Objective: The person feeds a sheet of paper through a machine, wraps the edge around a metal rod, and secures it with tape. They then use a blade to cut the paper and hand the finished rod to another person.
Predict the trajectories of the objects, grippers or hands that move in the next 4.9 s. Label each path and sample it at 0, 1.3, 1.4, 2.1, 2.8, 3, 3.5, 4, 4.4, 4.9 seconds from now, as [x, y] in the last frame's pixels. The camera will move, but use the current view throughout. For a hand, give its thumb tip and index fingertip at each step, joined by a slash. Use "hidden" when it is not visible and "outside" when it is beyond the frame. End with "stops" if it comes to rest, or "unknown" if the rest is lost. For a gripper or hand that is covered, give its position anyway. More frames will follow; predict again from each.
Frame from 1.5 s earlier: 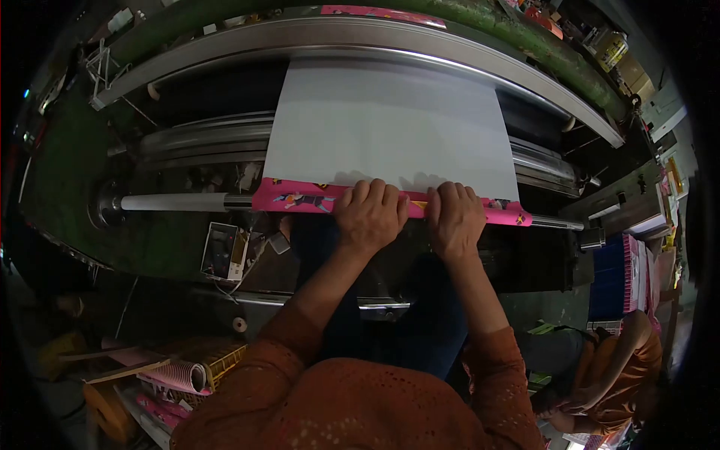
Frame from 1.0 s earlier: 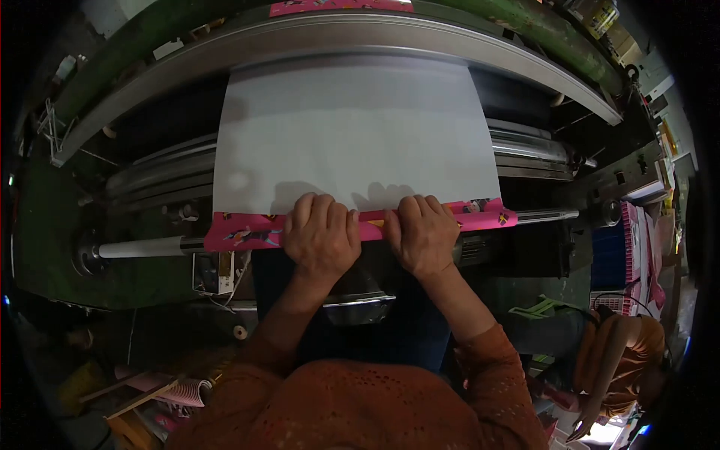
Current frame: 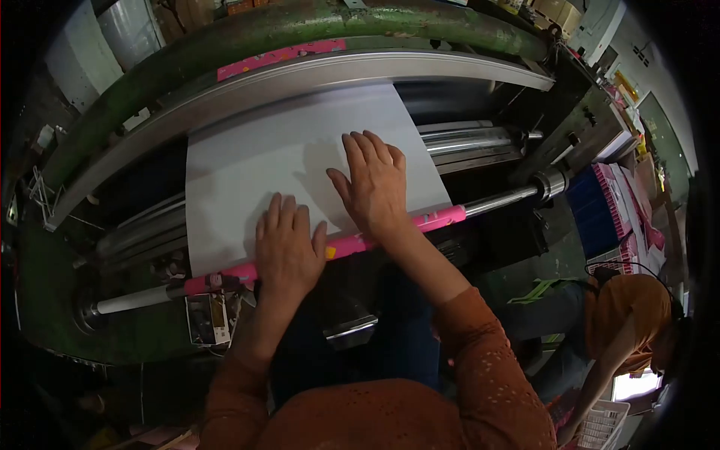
small metal blade: [354, 3] [269, 313] [286, 326] [219, 271] [180, 232] [181, 233] [206, 222] [484, 146] [537, 237] [492, 151]
pink wrapping paper roll: [334, 249] [325, 244] [325, 244] [325, 244] [325, 244] [306, 257] [314, 262] [360, 244] [526, 193] [587, 239]
long metal rod: [326, 250] [276, 267] [276, 267] [276, 267] [276, 267] [247, 273] [315, 275] [335, 258] [322, 243] [322, 243]
left hand: [322, 230]/[304, 204] [294, 308]/[289, 300] [309, 314]/[304, 305] [309, 312]/[302, 308] [291, 318]/[281, 302] [250, 291]/[228, 268] [257, 287]/[240, 263] [262, 283]/[253, 261] [496, 201]/[493, 201] [429, 278]/[427, 272]
right hand: [332, 172]/[348, 135] [301, 308]/[305, 307] [314, 318]/[317, 317] [381, 319]/[378, 312] [203, 222]/[203, 218] [204, 225]/[205, 221] [230, 220]/[229, 218] [501, 154]/[506, 153] [533, 251]/[534, 251] [500, 172]/[496, 177]

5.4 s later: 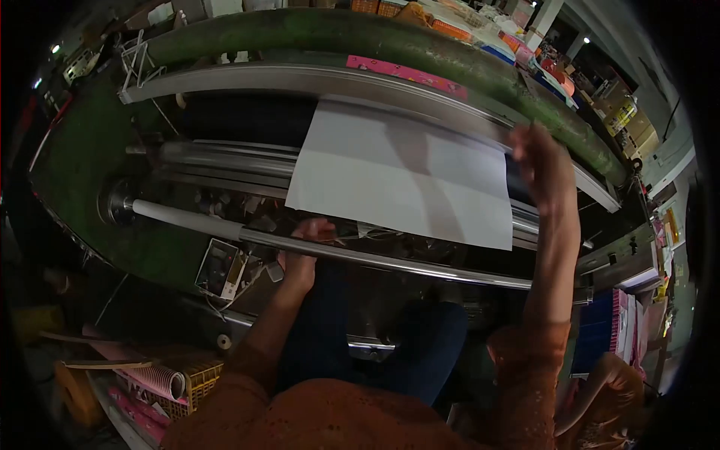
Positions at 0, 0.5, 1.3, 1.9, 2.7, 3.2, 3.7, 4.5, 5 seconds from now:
small metal blade: [525, 82] hidden hidden hidden hidden hidden hidden [521, 80] [393, 314]
pink wrapping paper roll: hidden hidden [389, 250] [397, 255] [404, 267] [409, 269] [413, 269] [399, 257] [399, 257]
white-backed paper sheet: [407, 172] [404, 185] [404, 173] [404, 180] [405, 190] [406, 196] [407, 194] [406, 180] [406, 180]
long metal rod: [366, 259] [366, 259] [366, 259] [369, 249] [365, 279] [370, 271] [377, 268] [367, 246] [367, 246]
left hand: [312, 223]/[323, 222] [289, 238]/[294, 236] [293, 269]/[293, 267] [396, 271]/[394, 251] [408, 248]/[399, 244] [422, 278]/[416, 250] [427, 258]/[429, 227] [297, 311]/[294, 295] [377, 314]/[377, 308]
right hand: [531, 126]/[515, 137] [488, 275]/[488, 274] [499, 262]/[503, 255] [417, 265]/[432, 259] [430, 248]/[438, 257] [441, 194]/[449, 179] [457, 205]/[474, 185] [527, 84]/[519, 97] [397, 320]/[396, 321]

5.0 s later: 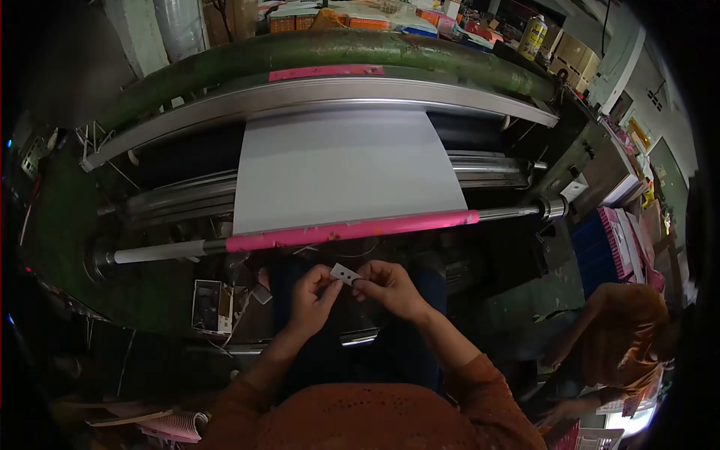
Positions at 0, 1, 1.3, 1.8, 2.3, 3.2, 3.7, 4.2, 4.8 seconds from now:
small metal blade: [345, 274] hidden hidden [236, 197] [310, 187] [533, 247] [468, 108] [397, 35] [397, 35]
pink wrapping paper roll: [353, 231] [353, 231] [353, 231] [315, 237] [348, 227] [539, 200] [586, 271] stops
long metal rod: [338, 233] [338, 233] [338, 233] [312, 262] [340, 286] [340, 249] stops
left hand: [338, 284]/[336, 279] [321, 296]/[316, 293] [326, 288]/[320, 284] [296, 249]/[278, 233] [302, 258]/[280, 235] [505, 215]/[501, 213] [394, 276]/[394, 263] [276, 233]/[279, 229] [266, 256]/[272, 256]
right hand: [356, 283]/[356, 285] [379, 310]/[383, 308] [343, 258]/[344, 257] [251, 196]/[251, 193] [323, 193]/[323, 190] [533, 257]/[534, 258] [472, 122]/[472, 128] [362, 270]/[361, 279] [445, 232]/[444, 237]

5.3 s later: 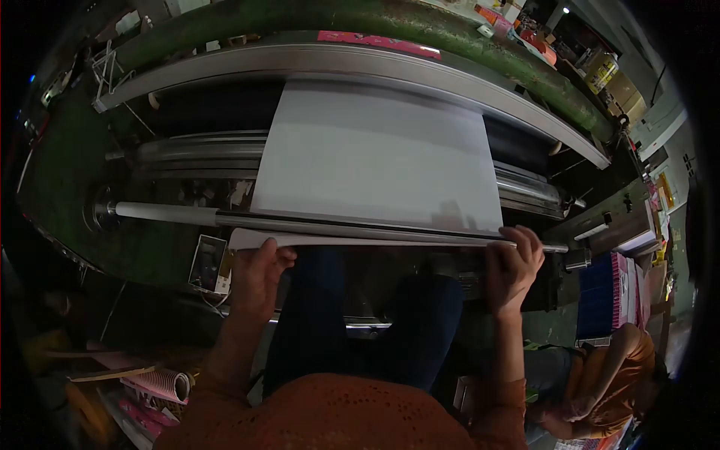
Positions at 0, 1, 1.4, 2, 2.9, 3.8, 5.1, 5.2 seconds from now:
small metal blade: [485, 30] [485, 30] [485, 30] [485, 30] [485, 30] [380, 295] [285, 181] [264, 161]
long metal rod: [351, 227] [352, 227] [366, 228] [388, 232] [352, 231] stops
left hand: [271, 243]/[276, 238] [386, 223]/[368, 216] [376, 220]/[366, 220] [394, 209]/[387, 181] [337, 289]/[334, 273] [369, 299]/[373, 287] [363, 295]/[358, 287] [358, 290]/[352, 279]
right hand: [490, 251]/[494, 249] [412, 222]/[419, 224] [413, 216]/[420, 220] [430, 185]/[439, 164] [479, 114]/[482, 116] [374, 301]/[376, 304] [308, 184]/[309, 180] [285, 161]/[287, 158]

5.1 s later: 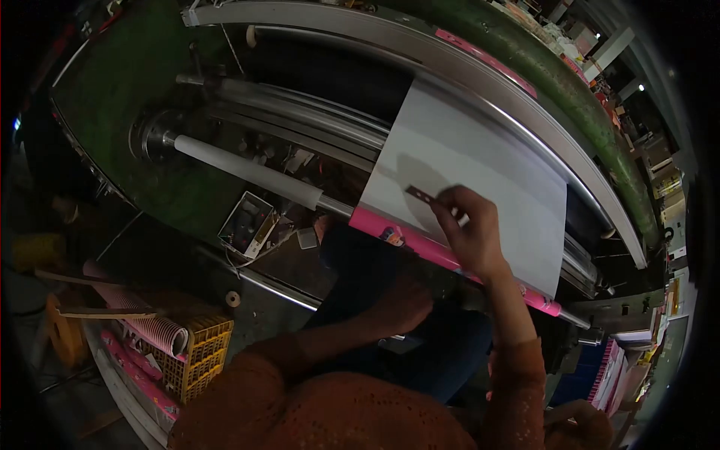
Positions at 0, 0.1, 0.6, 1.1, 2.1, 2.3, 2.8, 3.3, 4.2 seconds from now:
small metal blade: [421, 196] [395, 160] [381, 146] [505, 222] [579, 346] [611, 270] [617, 136] stops
pink wrapping paper roll: [453, 261] [453, 261] [454, 263] [505, 273] outside outside outside outside hidden
white-backed paper sheet: [472, 180] [472, 180] [472, 180] [472, 180] [472, 180] [472, 180] [472, 180] [473, 186] [487, 175]
long metal rod: [391, 233] [391, 233] [387, 252] [386, 272] [408, 243] stops
left hand: [422, 316]/[420, 308] [433, 317]/[433, 305] [428, 260]/[420, 243] [417, 264]/[420, 236] [572, 332]/[584, 323] [497, 327]/[506, 320] [395, 203]/[403, 198] [383, 237]/[389, 234] [462, 288]/[469, 272]
right hand: [439, 207]/[441, 202] [415, 170]/[417, 166] [392, 166]/[391, 162] [495, 228]/[498, 225] [572, 351]/[568, 352] [605, 280]/[603, 281] [498, 296]/[488, 302] [528, 302]/[525, 303] [548, 276]/[552, 272]

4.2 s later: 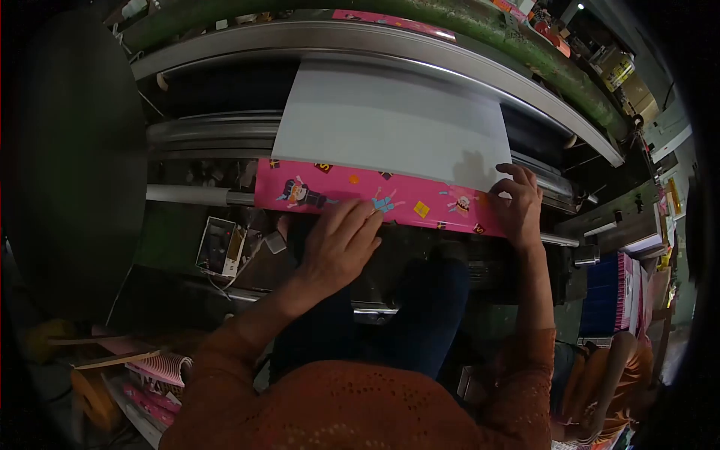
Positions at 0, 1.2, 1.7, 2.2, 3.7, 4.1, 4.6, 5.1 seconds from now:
small metal blade: [511, 23] [511, 23] [511, 23] [511, 23] hidden hidden hidden [273, 144]
pink wrapping paper roll: [385, 199] [396, 230] [402, 222] [410, 220] [396, 211] [396, 211] [396, 211] [374, 216]
white-backed paper sheet: [396, 121] [398, 146] [405, 143] [408, 138] [397, 134] stops
long metal rod: [366, 211] [370, 251] [372, 230] [370, 224] [365, 203] [365, 203] [365, 203] [355, 222]
left hand: [377, 236]/[374, 216] [402, 182]/[387, 184] [409, 171]/[401, 143] [422, 218]/[431, 192] [365, 272]/[360, 265] [362, 281]/[357, 276] [370, 275]/[361, 274] [345, 225]/[329, 199]
right hand: [494, 198]/[497, 192] [421, 189]/[430, 193] [436, 201]/[453, 177] [445, 221]/[461, 198] [422, 288]/[425, 284] [423, 290]/[425, 286] [394, 243]/[399, 237] [294, 147]/[294, 143]

